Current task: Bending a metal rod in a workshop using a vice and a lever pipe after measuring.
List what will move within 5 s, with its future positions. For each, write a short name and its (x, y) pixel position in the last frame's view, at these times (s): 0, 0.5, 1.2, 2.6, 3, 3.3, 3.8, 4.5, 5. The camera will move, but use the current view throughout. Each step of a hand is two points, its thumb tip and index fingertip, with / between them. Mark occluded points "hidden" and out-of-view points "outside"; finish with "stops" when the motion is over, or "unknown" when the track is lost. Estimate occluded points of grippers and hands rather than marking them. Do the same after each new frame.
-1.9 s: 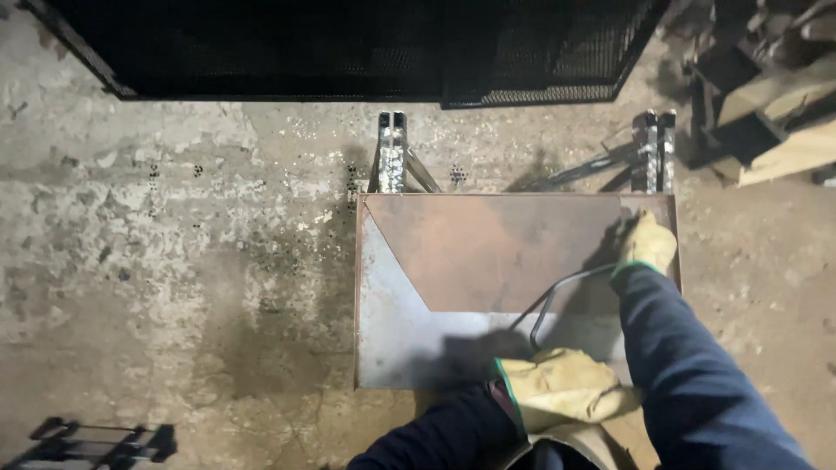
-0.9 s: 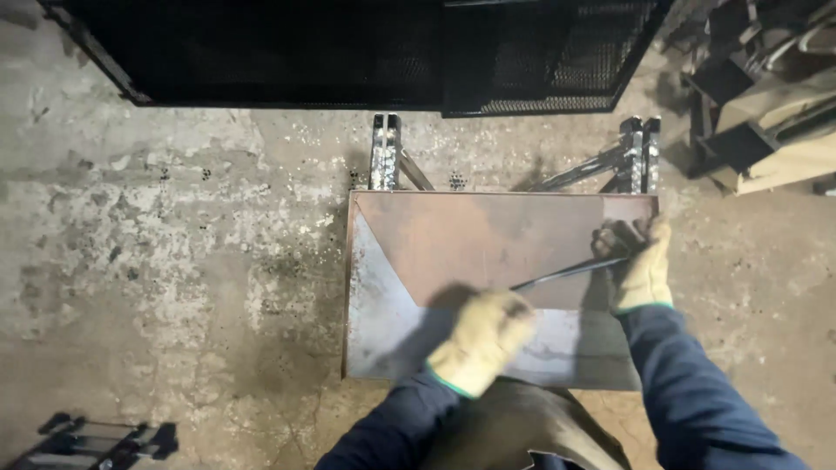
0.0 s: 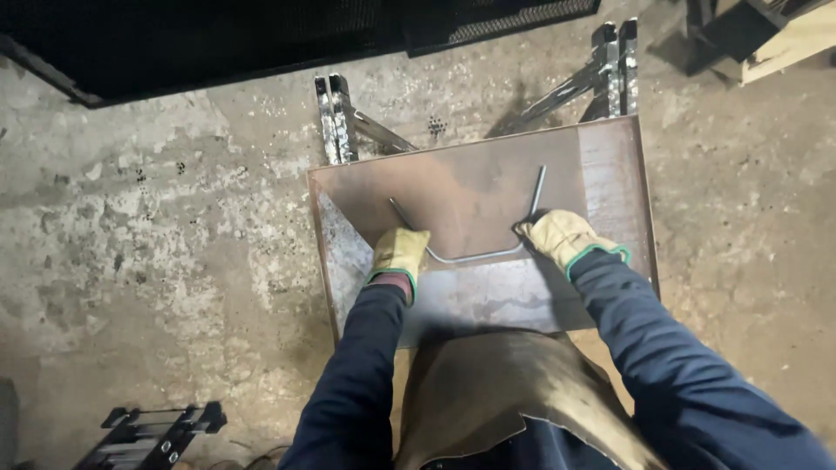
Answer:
U-shaped bent metal rod: (477, 257) (472, 242) (474, 250) (470, 250) (475, 248) (469, 251) (471, 246) (467, 245) (459, 241)
left hand: (426, 238)/(419, 255) (421, 219)/(418, 249) (429, 235)/(414, 258) (423, 229)/(415, 259) (426, 229)/(417, 259) (423, 232)/(414, 255) (414, 226)/(406, 256) (404, 242)/(398, 267) (423, 246)/(404, 254)
right hand: (518, 231)/(537, 235) (514, 216)/(531, 225) (510, 228)/(529, 224) (512, 230)/(526, 220) (515, 226)/(532, 222) (514, 229)/(527, 223) (517, 217)/(520, 219) (525, 212)/(540, 224) (493, 230)/(504, 222)

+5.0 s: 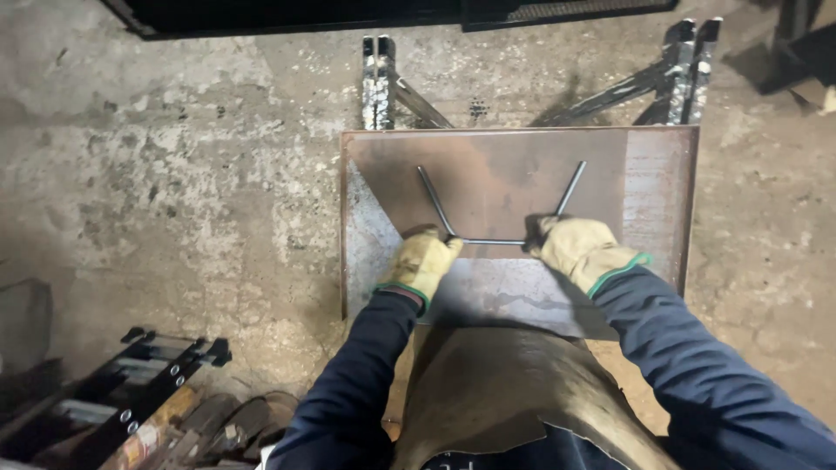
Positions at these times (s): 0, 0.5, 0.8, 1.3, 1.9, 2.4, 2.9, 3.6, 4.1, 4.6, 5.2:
U-shaped bent metal rod: (494, 243) (498, 247) (502, 254) (449, 178) (391, 110) (398, 117) (388, 106) (387, 111) (373, 105) (340, 114) hidden
left hand: (456, 239)/(435, 241) (478, 263)/(480, 244) (482, 262)/(482, 256) (423, 184)/(420, 191) (374, 115)/(375, 116) (384, 116)/(370, 113) (372, 122)/(360, 117) (367, 109)/(366, 112) (343, 94)/(343, 100) (323, 306)/(319, 315) unknown
right hand: (533, 239)/(545, 232) (523, 257)/(534, 250) (527, 261)/(537, 255) (539, 254)/(548, 245) (511, 297)/(523, 280) (512, 286)/(524, 268) (515, 283)/(521, 267) (514, 281)/(521, 264) (537, 292)/(538, 269) (469, 288)/(462, 261) (446, 385)/(431, 362)

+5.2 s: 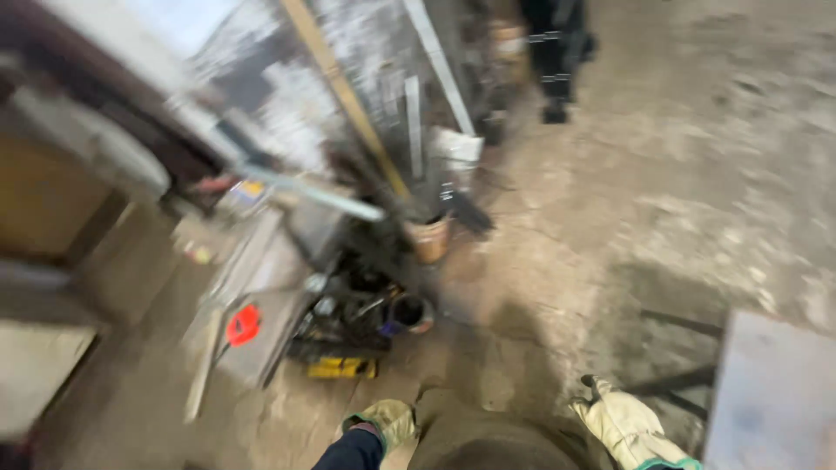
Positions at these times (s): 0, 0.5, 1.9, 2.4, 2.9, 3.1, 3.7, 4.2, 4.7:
straight thin metal rod: hidden hidden (433, 168) (441, 156) (459, 172) (466, 191) (352, 343) (241, 299) (202, 270)
right hand: (534, 327)/(549, 313) (495, 303)/(508, 294) (428, 163)/(435, 167) (441, 154)/(446, 156) (465, 183)/(466, 184) (473, 213)/(472, 213) (375, 267)/(367, 269) (274, 181)/(277, 187) (329, 266)/(330, 259)

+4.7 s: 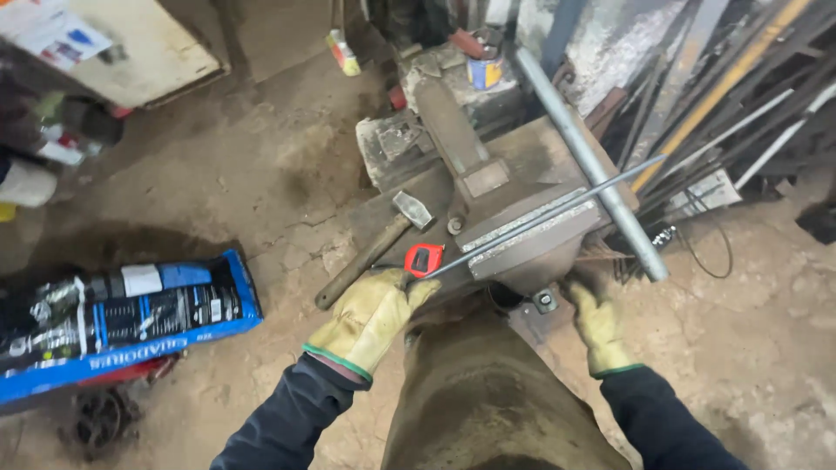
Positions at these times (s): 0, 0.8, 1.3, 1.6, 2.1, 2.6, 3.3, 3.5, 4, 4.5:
straight thin metal rod: (538, 221) (518, 231) (537, 220) (542, 219) (539, 220) (541, 215) (530, 224) (528, 226) (528, 228) (508, 239)
steel vice handle: (554, 296) (580, 287) (579, 275) (595, 272) (600, 270) (602, 269) (493, 320) (555, 270) (475, 320) (476, 306)
left hand: (432, 289)/(408, 288) (418, 263)/(401, 300) (421, 274)/(418, 287) (431, 269)/(406, 297) (434, 269)/(419, 289) (431, 266)/(413, 288) (416, 272)/(387, 304) (412, 276)/(404, 293) (410, 281)/(394, 299) (345, 279)/(360, 276)
right hand: (576, 287)/(574, 274) (603, 268)/(609, 255) (631, 258)/(639, 248) (734, 220)/(714, 220) (723, 224)/(701, 223) (669, 234)/(649, 236) (501, 340)/(494, 316) (593, 266)/(601, 262) (475, 354)/(471, 341) (452, 343)/(451, 323)

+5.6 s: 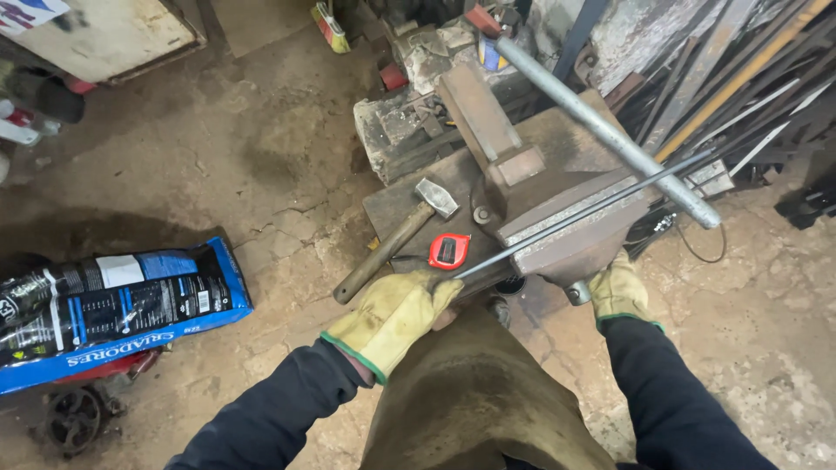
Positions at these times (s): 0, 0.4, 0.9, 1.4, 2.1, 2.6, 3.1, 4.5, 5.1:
straight thin metal rod: (575, 217) (566, 217) (546, 229) stops
red tape measure: (448, 251) (448, 251) (448, 251) (454, 252) (436, 324) (423, 377) (422, 384) (298, 364) (428, 285)
steel vice handle: (592, 283) (576, 291) (505, 313) (468, 360) (468, 360) (468, 360) (468, 360) (479, 348) (517, 328)
left hand: (456, 290)/(435, 291) (451, 289)/(436, 293) (375, 261)/(379, 262) (400, 334)/(383, 303) (407, 321)/(406, 293) (430, 402)/(432, 354) (422, 404)/(426, 348) (324, 383)/(320, 354) (429, 282)/(427, 270)
right hand: (597, 264)/(598, 253) (553, 288)/(554, 287) (482, 333)/(479, 314) (449, 277)/(456, 240) (420, 321)/(423, 302) (443, 381)/(428, 364) (443, 389)/(447, 354) (473, 344)/(458, 339) (484, 370)/(494, 345)

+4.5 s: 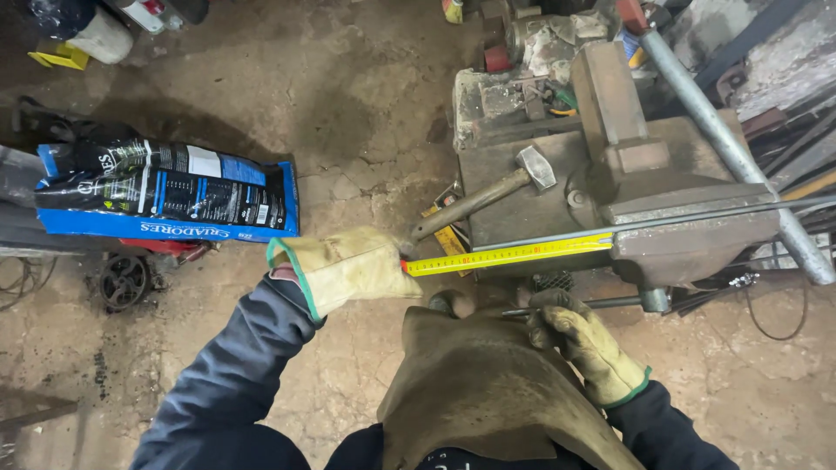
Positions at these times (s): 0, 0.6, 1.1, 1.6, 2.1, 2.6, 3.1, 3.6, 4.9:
straight thin metal rod: (653, 223) (653, 223) (714, 235) (698, 229) (704, 228) (710, 228) (708, 229) (707, 225) (681, 221)
red tape measure: (400, 265) (534, 239) (559, 215) (559, 215) (559, 215) (559, 215) (559, 215) (559, 215) (511, 323)
steel vice handle: (581, 305) (602, 310) (628, 317) (629, 322) (655, 313) (665, 308) (674, 306) (616, 320) (611, 300)
left hand: (416, 292)/(412, 269) (525, 241)/(525, 230) (620, 262)/(596, 257) (606, 254)/(584, 250) (614, 252)/(595, 248) (617, 248)/(600, 243) (607, 251)/(590, 247) (607, 250)/(588, 247) (487, 359)/(497, 295)
right hand: (553, 312)/(534, 305) (544, 346)/(558, 328) (514, 331)/(519, 316) (632, 321)/(628, 321) (670, 315)/(670, 311) (674, 301)/(676, 301) (674, 311)/(682, 295) (593, 323)/(589, 313) (521, 338)/(518, 314)

